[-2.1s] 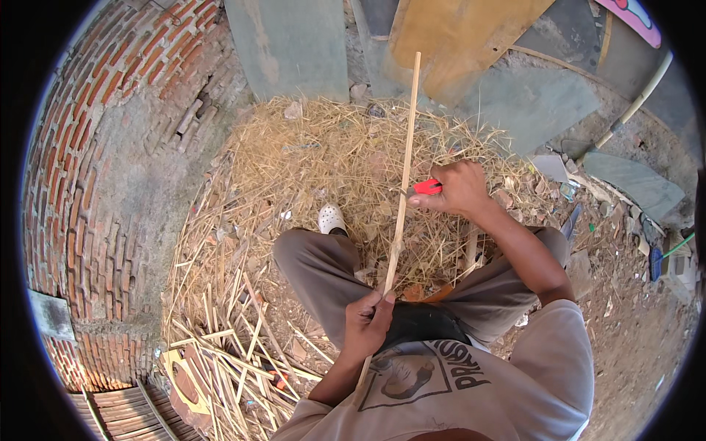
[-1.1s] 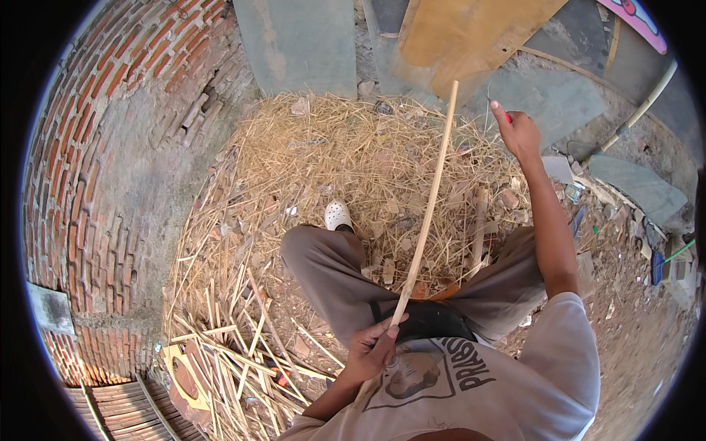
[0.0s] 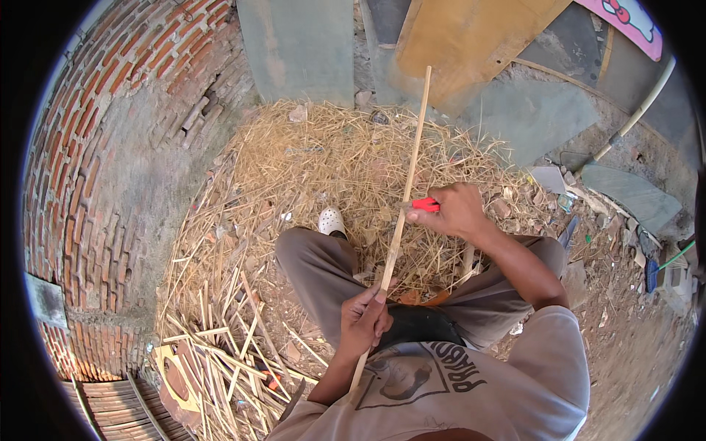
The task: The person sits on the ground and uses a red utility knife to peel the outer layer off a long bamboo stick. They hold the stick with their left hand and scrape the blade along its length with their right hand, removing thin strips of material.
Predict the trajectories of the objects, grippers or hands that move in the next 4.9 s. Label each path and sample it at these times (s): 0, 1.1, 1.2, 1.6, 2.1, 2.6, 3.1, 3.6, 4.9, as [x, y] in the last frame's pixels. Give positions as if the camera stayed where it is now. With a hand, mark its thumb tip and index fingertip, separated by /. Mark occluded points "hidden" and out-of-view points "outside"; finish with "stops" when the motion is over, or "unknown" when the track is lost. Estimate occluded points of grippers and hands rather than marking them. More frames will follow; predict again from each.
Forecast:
long bamboo stick: [398, 232] [411, 256] [412, 252] [414, 262] [365, 244] [375, 245] [383, 248] [389, 241] [384, 251]
red utility knife: [425, 205] [459, 154] [460, 146] [484, 116] [447, 206] [404, 206] [414, 174] [410, 248] [407, 246]
left hand: [379, 293]/[393, 278] [383, 326]/[397, 310] [382, 324]/[398, 310] [378, 344]/[393, 331] [355, 305]/[362, 286] [365, 320]/[368, 303] [371, 333]/[369, 313] [374, 324]/[372, 302] [373, 327]/[372, 308]
right hand: [407, 221]/[439, 210] [440, 156]/[466, 163] [445, 147]/[470, 151] [476, 109]/[499, 128] [431, 209]/[451, 214] [382, 222]/[422, 211] [388, 186]/[430, 183] [392, 271]/[429, 247] [391, 255]/[430, 234]

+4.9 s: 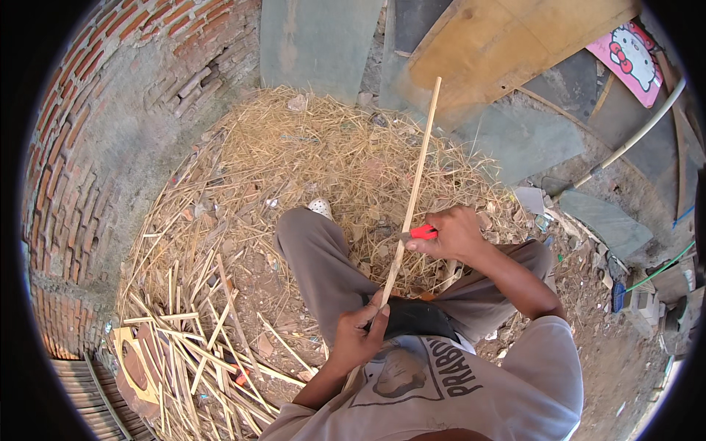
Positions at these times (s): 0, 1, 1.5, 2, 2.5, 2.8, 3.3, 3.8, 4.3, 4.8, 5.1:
long bamboo stick: [405, 234] [444, 238] [423, 185] [426, 186] [421, 202] [433, 205] [446, 232] [425, 196] [449, 209] [431, 206] [442, 216]
red utility knife: [422, 233] [503, 134] [441, 197] [443, 191] [441, 192] [457, 170] [498, 135] [439, 206] [484, 148] [455, 173] [478, 145]
left hand: [388, 310]/[386, 291] [396, 326]/[404, 306] [407, 261]/[405, 242] [410, 265]/[408, 245] [404, 274]/[402, 254] [411, 282]/[410, 261] [411, 317]/[413, 297] [405, 271]/[402, 252] [418, 290]/[419, 270] [408, 286]/[410, 262] [411, 301]/[413, 277]
right hand: [409, 239]/[442, 224] [492, 126]/[501, 148] [432, 204]/[457, 200] [434, 199]/[458, 193] [429, 203]/[452, 196] [441, 180]/[463, 179] [490, 128]/[501, 149] [430, 217]/[455, 207] [463, 155]/[482, 165] [443, 183]/[468, 180] [466, 147]/[484, 159]

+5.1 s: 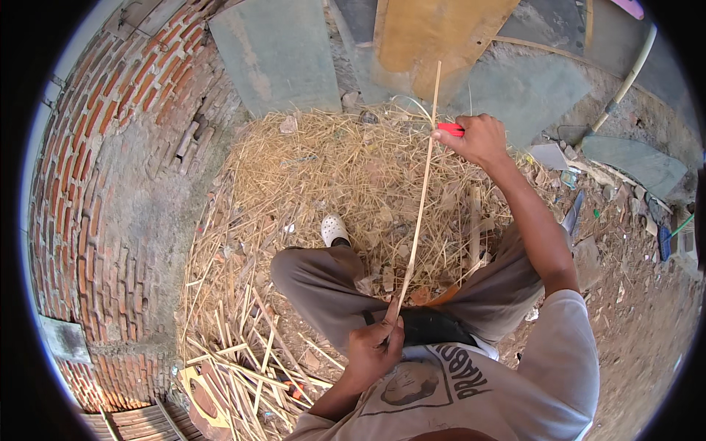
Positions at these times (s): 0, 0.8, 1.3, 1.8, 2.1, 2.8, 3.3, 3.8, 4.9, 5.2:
long bamboo stick: [418, 227] [386, 210] [406, 217] [401, 218] [427, 229] [373, 231] [383, 220] [389, 225] [428, 237] [390, 230]
red utility knife: [449, 129] [411, 213] [428, 175] [426, 180] [461, 124] [431, 171] [406, 218] [418, 178] [496, 92] [464, 127]
left hand: [397, 323]/[396, 300] [381, 290]/[381, 271] [394, 305]/[394, 283] [397, 312]/[393, 289] [407, 330]/[406, 307] [366, 305]/[374, 289] [374, 293]/[379, 275] [385, 301]/[383, 279] [389, 341]/[401, 324] [378, 313]/[382, 293]
right hand: [432, 139]/[463, 141] [398, 234]/[428, 213] [408, 198]/[441, 185] [408, 196]/[441, 177] [440, 128]/[468, 136] [415, 176]/[445, 178] [390, 239]/[424, 217] [400, 197]/[435, 185] [477, 82]/[500, 106] [446, 129]/[476, 144]

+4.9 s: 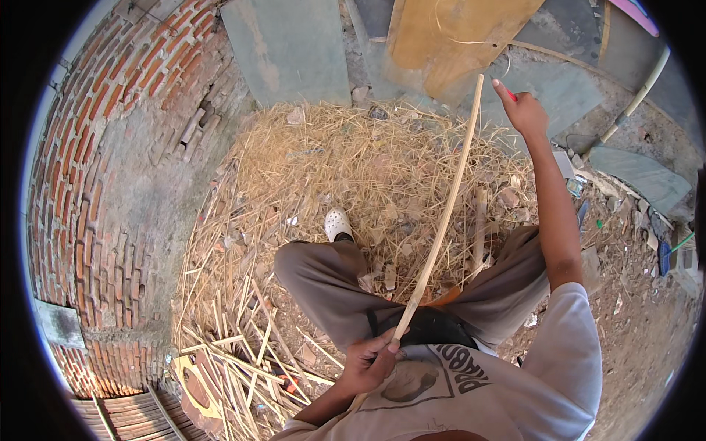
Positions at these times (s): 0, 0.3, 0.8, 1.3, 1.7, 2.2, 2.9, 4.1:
long bamboo stick: [439, 238] [400, 229] [417, 213] [405, 211] [410, 211] [432, 220] [445, 225] [406, 211]
red utility knife: [512, 96] [479, 129] [442, 168] [424, 210] [427, 212] [455, 168] [485, 122] [420, 230]
left hand: [394, 342]/[407, 325] [384, 313]/[389, 293] [399, 300]/[400, 278] [401, 305]/[399, 284] [402, 311]/[401, 293] [413, 321]/[413, 300] [409, 348]/[409, 322] [391, 310]/[389, 286]
right hand: [494, 84]/[514, 110] [462, 130]/[490, 147] [422, 186]/[456, 181] [412, 213]/[444, 196] [413, 224]/[447, 209] [434, 183]/[465, 172] [465, 125]/[490, 129] [408, 248]/[444, 224]

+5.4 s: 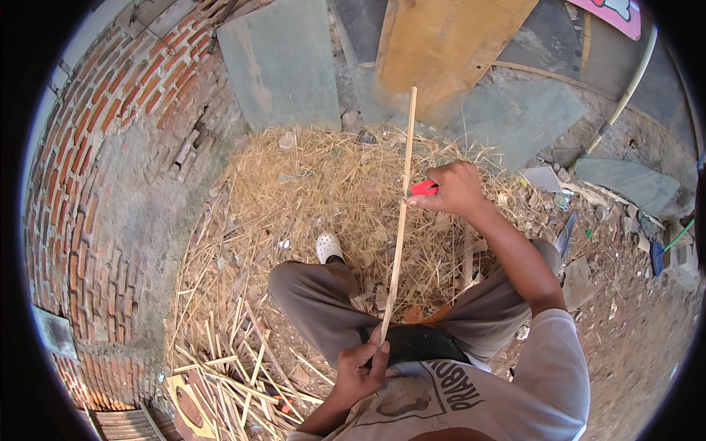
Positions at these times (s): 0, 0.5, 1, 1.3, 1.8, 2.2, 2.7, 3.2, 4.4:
long bamboo stick: [398, 249] [417, 260] [345, 235] [307, 182] [323, 119] [309, 134] [357, 180] [382, 218] [392, 246]
red utility knife: [424, 190] [455, 136] [453, 159] [442, 170] [425, 188] [439, 180] [490, 144] [420, 206] [408, 223]
left hand: [386, 347]/[385, 324] [387, 367]/[389, 349] [344, 289]/[343, 269] [298, 128]/[301, 117] [322, 107]/[319, 104] [255, 142]/[241, 131] [316, 211]/[312, 217] [382, 231]/[385, 219] [393, 282]/[395, 264]
right hand: [409, 200]/[439, 185] [445, 134]/[468, 144] [438, 156]/[464, 174] [424, 172]/[452, 186] [401, 202]/[414, 209] [446, 183]/[442, 175] [479, 146]/[485, 122] [405, 218]/[429, 207] [400, 225]/[432, 217]

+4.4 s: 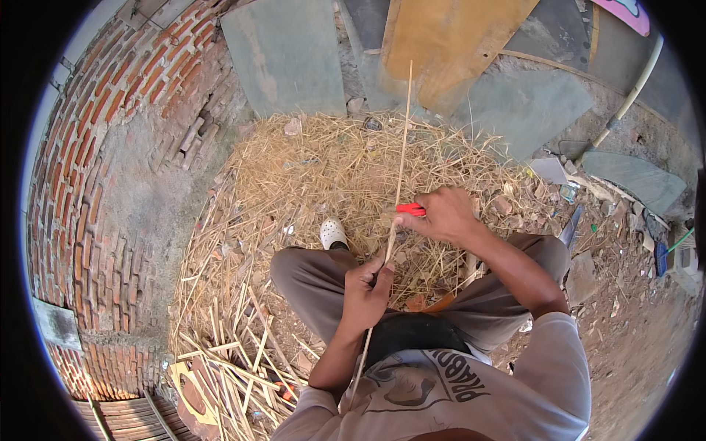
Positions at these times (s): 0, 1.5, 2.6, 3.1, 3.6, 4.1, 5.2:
long bamboo stick: [393, 232] [385, 243] [414, 245] [393, 257] [390, 241] [385, 234] [442, 274]
red utility knife: [410, 209] [404, 233] [450, 153] [491, 127] [415, 206] [411, 216] hidden
left hand: [393, 268]/[396, 250] [379, 293]/[378, 272] [392, 335]/[392, 317] [369, 357]/[372, 344] [382, 305]/[378, 285] [383, 306]/[378, 284] [380, 376]/[386, 356]
right hand: [402, 210]/[434, 203] [391, 251]/[421, 232] [433, 155]/[459, 163] [473, 118]/[489, 144] [398, 231]/[431, 218] [400, 217]/[434, 204] [493, 106]/[505, 134]

